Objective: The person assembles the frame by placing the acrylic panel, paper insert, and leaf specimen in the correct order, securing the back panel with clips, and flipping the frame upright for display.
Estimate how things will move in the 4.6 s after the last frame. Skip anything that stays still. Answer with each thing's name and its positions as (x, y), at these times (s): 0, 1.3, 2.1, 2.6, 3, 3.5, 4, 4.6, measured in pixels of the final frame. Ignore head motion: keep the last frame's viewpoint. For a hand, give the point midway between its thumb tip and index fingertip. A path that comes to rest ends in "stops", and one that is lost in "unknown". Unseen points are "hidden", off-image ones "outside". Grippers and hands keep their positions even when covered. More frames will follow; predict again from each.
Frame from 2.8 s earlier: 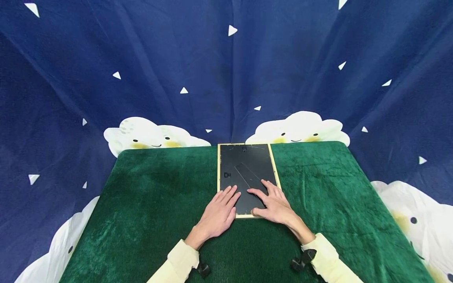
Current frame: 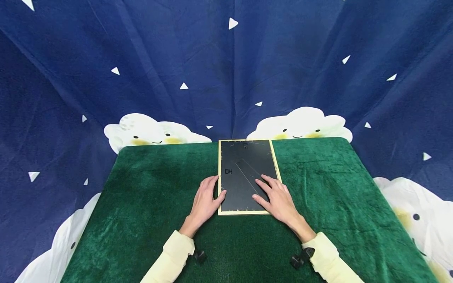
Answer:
left hand: (223, 182) (225, 182) (225, 181) (226, 182) (226, 183) (233, 179) (245, 185) (245, 185)
right hand: (256, 188) (256, 188) (256, 188) (256, 188) (256, 189) (256, 188) (257, 188) (278, 181)

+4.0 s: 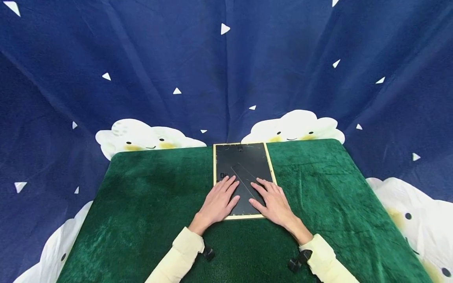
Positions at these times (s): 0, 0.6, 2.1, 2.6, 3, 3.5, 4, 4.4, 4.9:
right hand: (253, 191) (274, 184) (270, 189) (270, 189) (269, 189) (269, 185) (269, 177) stops

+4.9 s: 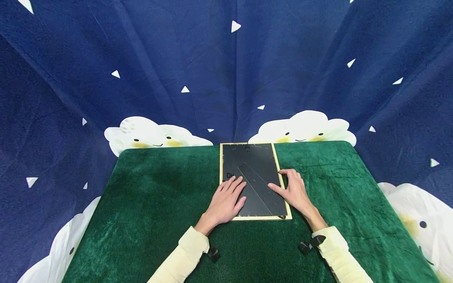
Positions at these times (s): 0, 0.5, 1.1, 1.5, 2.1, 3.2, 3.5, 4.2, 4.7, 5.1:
right hand: (276, 177) (275, 178) (275, 179) (274, 179) (274, 178) (274, 173) (267, 167) (254, 150) (249, 147) (249, 147)

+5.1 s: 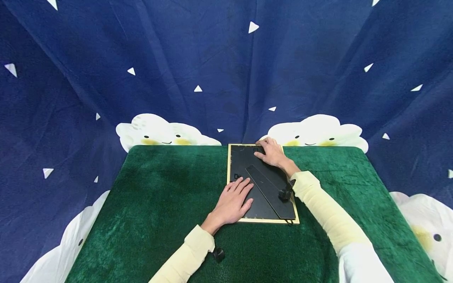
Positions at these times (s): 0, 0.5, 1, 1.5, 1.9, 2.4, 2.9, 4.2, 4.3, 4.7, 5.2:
right hand: (258, 148) (257, 149) (258, 149) (258, 149) (258, 150) (257, 151) (257, 152) (275, 159) (280, 163) (292, 178) (292, 187)

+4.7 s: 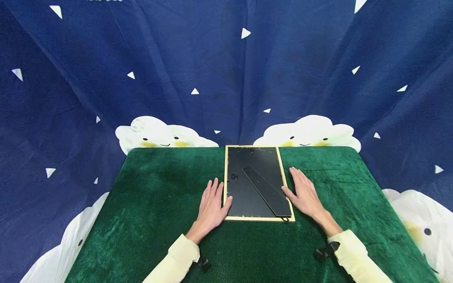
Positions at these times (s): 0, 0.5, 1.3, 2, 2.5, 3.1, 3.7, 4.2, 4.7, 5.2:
wooden picture frame with leaves: (256, 182) (256, 182) (255, 181) (255, 177) (252, 167) (246, 152) (238, 152) (238, 153) (240, 156) (244, 165)
left hand: (229, 189) (230, 190) (228, 188) (226, 188) (223, 182) (218, 174) (210, 172) (210, 174) (210, 177) (213, 183)
right hand: (287, 177) (287, 185) (285, 186) (286, 187) (286, 183) (280, 167) (270, 165) (270, 185) (267, 205) (271, 214)

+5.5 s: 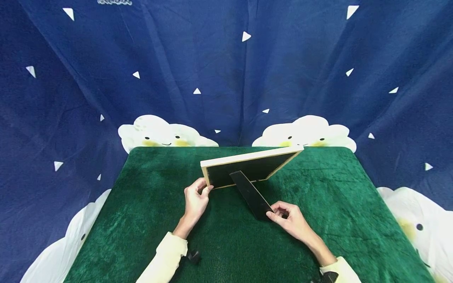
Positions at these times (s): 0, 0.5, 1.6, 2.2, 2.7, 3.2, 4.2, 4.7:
wooden picture frame with leaves: (246, 169) (248, 170) (249, 172) (250, 174) (251, 176) (251, 177) (254, 174) (252, 169)
left hand: (214, 183) (215, 181) (224, 202) (245, 218) (227, 188) (237, 161) (228, 162) (217, 166)
right hand: (271, 213) (280, 185) (274, 157) unknown

